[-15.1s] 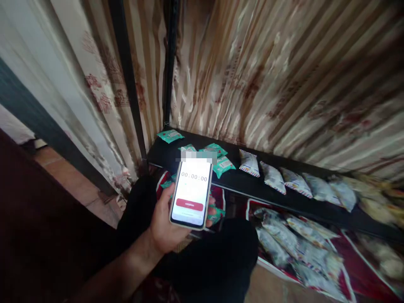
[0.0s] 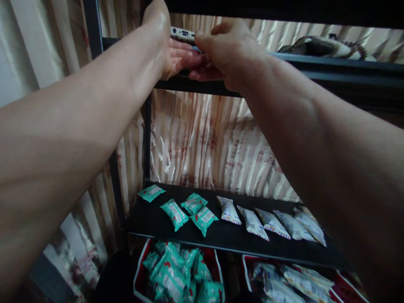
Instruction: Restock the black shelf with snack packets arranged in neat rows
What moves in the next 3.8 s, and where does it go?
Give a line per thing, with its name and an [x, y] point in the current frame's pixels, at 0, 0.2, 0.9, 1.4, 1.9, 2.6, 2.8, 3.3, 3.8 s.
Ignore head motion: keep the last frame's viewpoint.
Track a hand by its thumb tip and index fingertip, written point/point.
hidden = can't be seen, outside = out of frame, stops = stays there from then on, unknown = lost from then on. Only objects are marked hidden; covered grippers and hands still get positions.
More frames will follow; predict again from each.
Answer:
teal snack packet: [151, 193] [151, 193] [151, 193] [151, 193] [151, 193] [154, 184] [158, 183] [161, 173] [156, 175]
left hand: [169, 18]/[190, 53] [171, 27]/[186, 59] [175, 186]/[175, 188] [161, 198]/[160, 199] [150, 200]/[149, 202] [152, 186]/[152, 187] [156, 184]/[157, 186] [162, 184]/[163, 181] [160, 187]/[160, 185]
right hand: [197, 38]/[202, 39] [209, 48]/[220, 37] [220, 167]/[213, 161] [213, 198]/[206, 193] [184, 198]/[182, 200] [170, 193]/[167, 182] [165, 191]/[163, 181] unknown

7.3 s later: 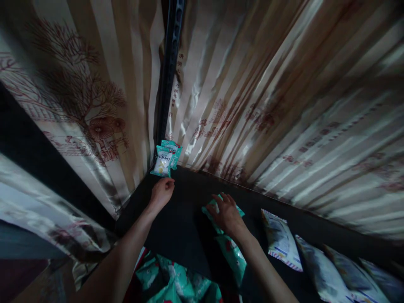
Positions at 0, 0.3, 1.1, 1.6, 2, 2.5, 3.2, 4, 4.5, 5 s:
teal snack packet: [234, 258] [234, 253] [206, 235] [179, 188] [164, 174] [158, 169] [156, 173] stops
teal snack packet: [221, 212] [221, 212] [221, 212] [221, 212] [221, 212] [221, 212] [222, 215] [200, 200] [192, 193] [190, 189]
left hand: [173, 185]/[176, 183] [187, 201]/[189, 200] [195, 216]/[202, 210] [170, 182]/[171, 184] [152, 180]/[155, 175] [154, 182]/[155, 176] [173, 191]/[179, 188] [189, 201]/[188, 196] [180, 194]/[180, 191] [177, 191]/[177, 187]
right hand: [209, 205]/[210, 196] [227, 240]/[233, 223] [220, 241]/[214, 222] [179, 196]/[180, 190] [165, 180]/[168, 177] [159, 176]/[164, 173] [231, 221]/[237, 214] [209, 191]/[214, 179] [195, 194]/[195, 191] [190, 193]/[191, 189]

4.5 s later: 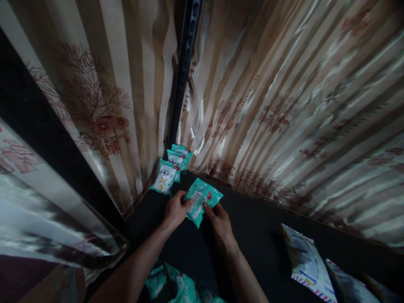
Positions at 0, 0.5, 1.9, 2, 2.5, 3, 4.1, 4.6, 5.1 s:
teal snack packet: [201, 200] [199, 196] [199, 191] stops
teal snack packet: hidden hidden outside outside outside outside [163, 199] [157, 189] [155, 195]
left hand: [189, 201]/[189, 198] [186, 198]/[186, 193] outside/[179, 299] outside outside outside [147, 235]/[154, 212] [146, 224]/[155, 201] outside/[167, 289]
right hand: [205, 202]/[204, 198] [199, 200]/[200, 196] outside outside outside outside [163, 208]/[170, 200] [159, 203]/[169, 192] outside/[192, 289]

